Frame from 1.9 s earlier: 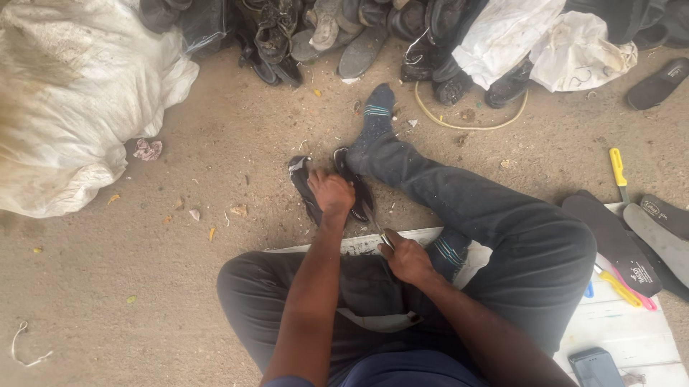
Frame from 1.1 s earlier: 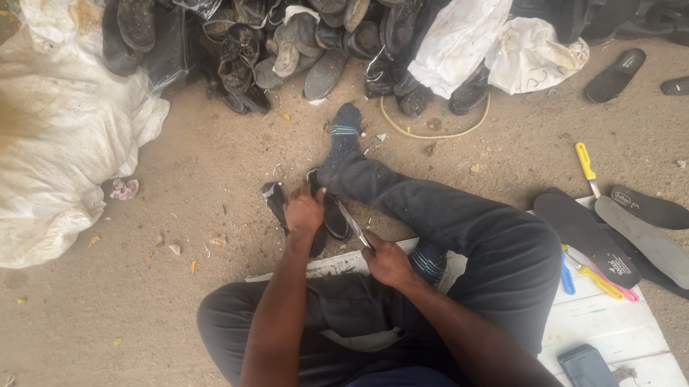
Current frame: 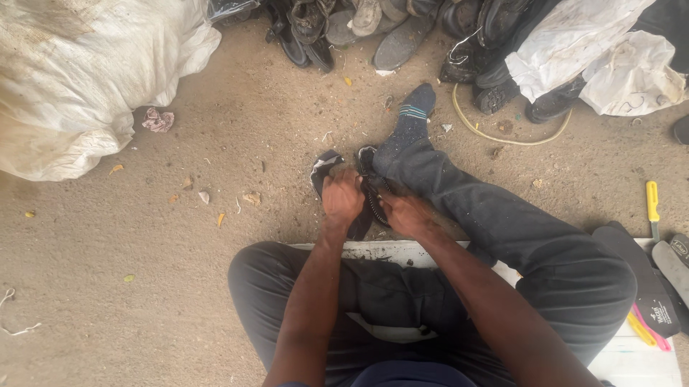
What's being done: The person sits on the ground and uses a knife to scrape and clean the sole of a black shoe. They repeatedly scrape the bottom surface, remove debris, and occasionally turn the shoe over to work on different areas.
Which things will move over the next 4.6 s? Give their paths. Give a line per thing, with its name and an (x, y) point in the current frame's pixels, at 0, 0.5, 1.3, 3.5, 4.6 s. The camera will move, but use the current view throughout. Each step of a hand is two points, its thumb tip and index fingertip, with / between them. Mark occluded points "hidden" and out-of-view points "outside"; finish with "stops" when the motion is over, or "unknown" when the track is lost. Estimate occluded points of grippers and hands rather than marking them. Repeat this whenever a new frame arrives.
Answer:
knife with steel blade: (378, 193) (377, 196) (397, 194) (378, 212) (390, 214)
black shoe upper: (336, 188) (336, 198) (318, 215) (670, 81) hidden
black shoe sole: (374, 187) (374, 187) (374, 187) (374, 187) outside
left hand: (358, 179)/(355, 176) (361, 189)/(357, 185) (378, 210)/(363, 207) (530, 164)/(528, 122) (114, 84)/(125, 86)
right hand: (383, 204)/(378, 191) (384, 205)/(379, 194) (406, 210)/(406, 195) (400, 239)/(399, 225) (403, 239)/(405, 221)

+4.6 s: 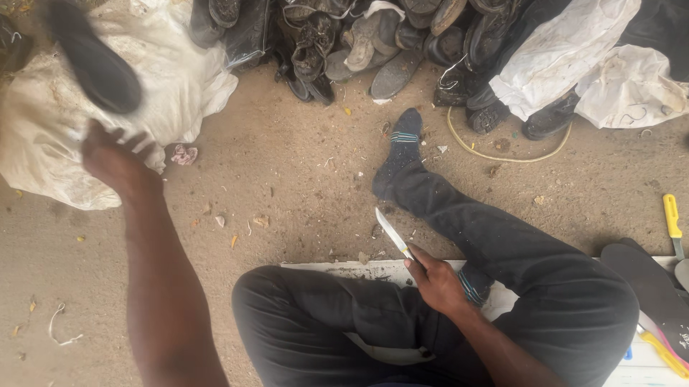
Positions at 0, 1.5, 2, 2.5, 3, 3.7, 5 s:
knife with steel blade: (395, 238) (398, 229) (392, 232) (376, 224) (378, 233) (380, 236) (385, 237)
dusty black lace-up shoe: (310, 56) (366, 195) (371, 197) (365, 204) (367, 206) (369, 208) (373, 207)
left hand: (143, 132)/(152, 133) (355, 213)/(344, 202) (363, 220)/(361, 211) (359, 230)/(360, 224) (359, 231)/(360, 229) (359, 232)/(359, 227) (366, 228)/(365, 226)
right hand: (408, 263)/(412, 244) (408, 256)/(413, 238) (404, 251)/(404, 232) (382, 233)/(384, 222) (387, 245)/(388, 230) (387, 252)/(389, 236) (389, 245)/(387, 230)

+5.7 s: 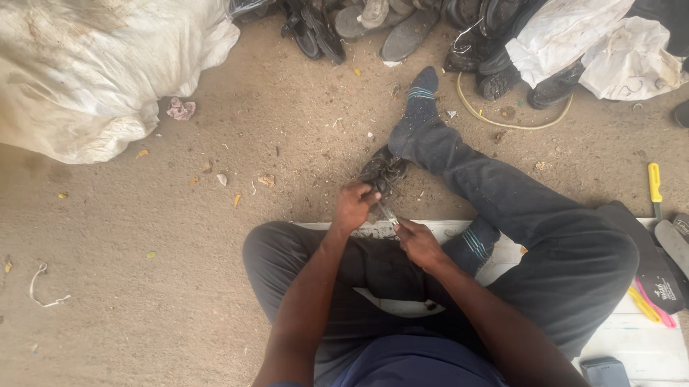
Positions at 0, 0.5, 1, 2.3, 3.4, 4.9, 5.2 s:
knife with steel blade: (389, 214) (401, 220) (417, 228) (427, 229) (395, 205) (398, 181) (398, 192)
dusty black lace-up shoe: (381, 174) (395, 176) (408, 183) (396, 193) (370, 185) (370, 178) (371, 179)
left hand: (379, 194)/(372, 193) (399, 195)/(396, 197) (412, 190)/(407, 197) (399, 218)/(394, 214) (387, 165)/(385, 172) (346, 152)/(357, 152) (348, 156)/(358, 157)
right hand: (394, 226)/(391, 222) (401, 235)/(399, 234) (412, 242)/(411, 236) (424, 231)/(423, 234) (396, 212)/(397, 213) (409, 193)/(410, 186) (405, 204)/(405, 202)

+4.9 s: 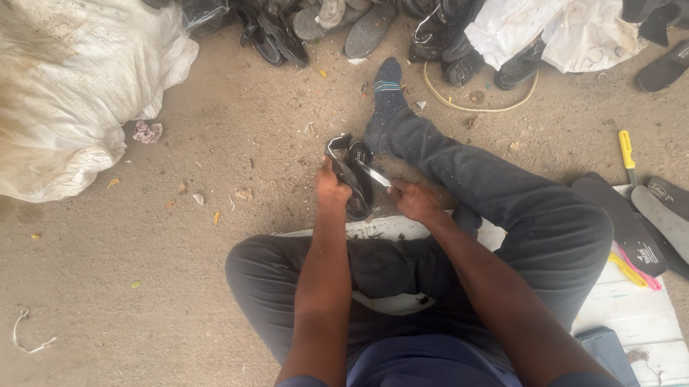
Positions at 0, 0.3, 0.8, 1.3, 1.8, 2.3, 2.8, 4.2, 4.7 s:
knife with steel blade: (379, 178) (380, 189) (383, 197) (382, 209) (383, 200) (394, 183) (391, 190) (391, 219) (388, 200)
dusty black lace-up shoe: (351, 178) (352, 180) (351, 178) (352, 176) (354, 177) (361, 157) (356, 163) (354, 171) (344, 175)
left hand: (324, 156)/(335, 154) (326, 160)/(336, 159) (326, 156)/(336, 155) (326, 154)/(337, 155) (334, 153)/(341, 157) (381, 180)/(372, 187) (376, 183)/(368, 192) (366, 177)/(367, 181) (347, 181)/(349, 183)
right hand: (390, 190)/(391, 181) (388, 201)/(389, 199) (393, 214)/(397, 206) (394, 223)/(396, 214) (389, 210)/(391, 198) (396, 193)/(398, 184) (401, 203)/(403, 200) (390, 230)/(395, 222) (388, 220)/(394, 212)

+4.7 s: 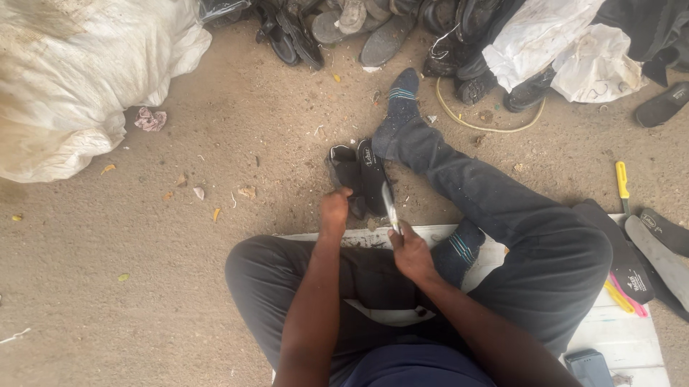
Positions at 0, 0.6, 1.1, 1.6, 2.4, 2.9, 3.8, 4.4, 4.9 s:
knife with steel blade: (391, 210) (361, 163) (368, 181) (367, 210) (372, 197) (368, 207) (443, 199) (414, 224) (382, 200)
dusty black lace-up shoe: (348, 181) (352, 187) (351, 188) (342, 194) (335, 211) (339, 221) (274, 217) hidden hidden
black insole with white logo: (372, 176) (372, 176) (372, 176) (372, 176) (372, 176) (372, 176) (372, 176) (372, 176) (351, 173)
left hand: (351, 187)/(352, 189) (360, 175)/(347, 167) (354, 177)/(351, 174) (342, 186)/(338, 181) (337, 209)/(335, 205) (341, 225)/(340, 220) (266, 236)/(259, 232) (425, 182)/(423, 167) (341, 172)/(329, 162)
right hand: (390, 229)/(395, 222) (373, 181)/(370, 166) (380, 201)/(378, 186) (379, 221)/(374, 206) (388, 212)/(384, 199) (385, 219)/(376, 209) (454, 228)/(451, 212) (413, 225)/(412, 213) (396, 216)/(394, 203)

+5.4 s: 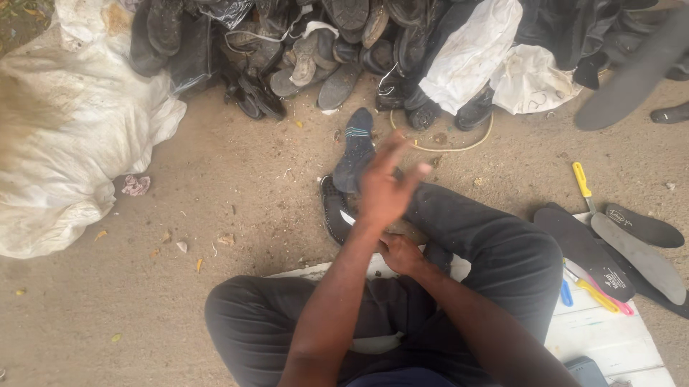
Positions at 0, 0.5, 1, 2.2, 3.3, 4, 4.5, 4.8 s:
knife with steel blade: (351, 219) (361, 209) (352, 249) (371, 214) (373, 213) (363, 220) (346, 229) (349, 226)
black shoe sole: (337, 212) (323, 224) hidden hidden hidden hidden hidden hidden
small black leather shoe: (265, 98) (265, 98) (265, 98) (309, 197) (330, 207) (326, 207) (319, 202) (321, 203)
left hand: (414, 183)/(400, 154) (305, 227)/(309, 231) (233, 123)/(232, 124) (295, 209)/(289, 197) (329, 213)/(325, 195) (314, 220)/(306, 210) (308, 215)/(297, 212) (316, 222)/(311, 213)
right hand: (375, 242)/(374, 236) (373, 230)/(376, 215) (363, 263)/(361, 247) (380, 233)/(382, 218) (380, 231)/(384, 213) (376, 241)/(378, 225) (360, 248)/(359, 234) (363, 245)/(363, 232)

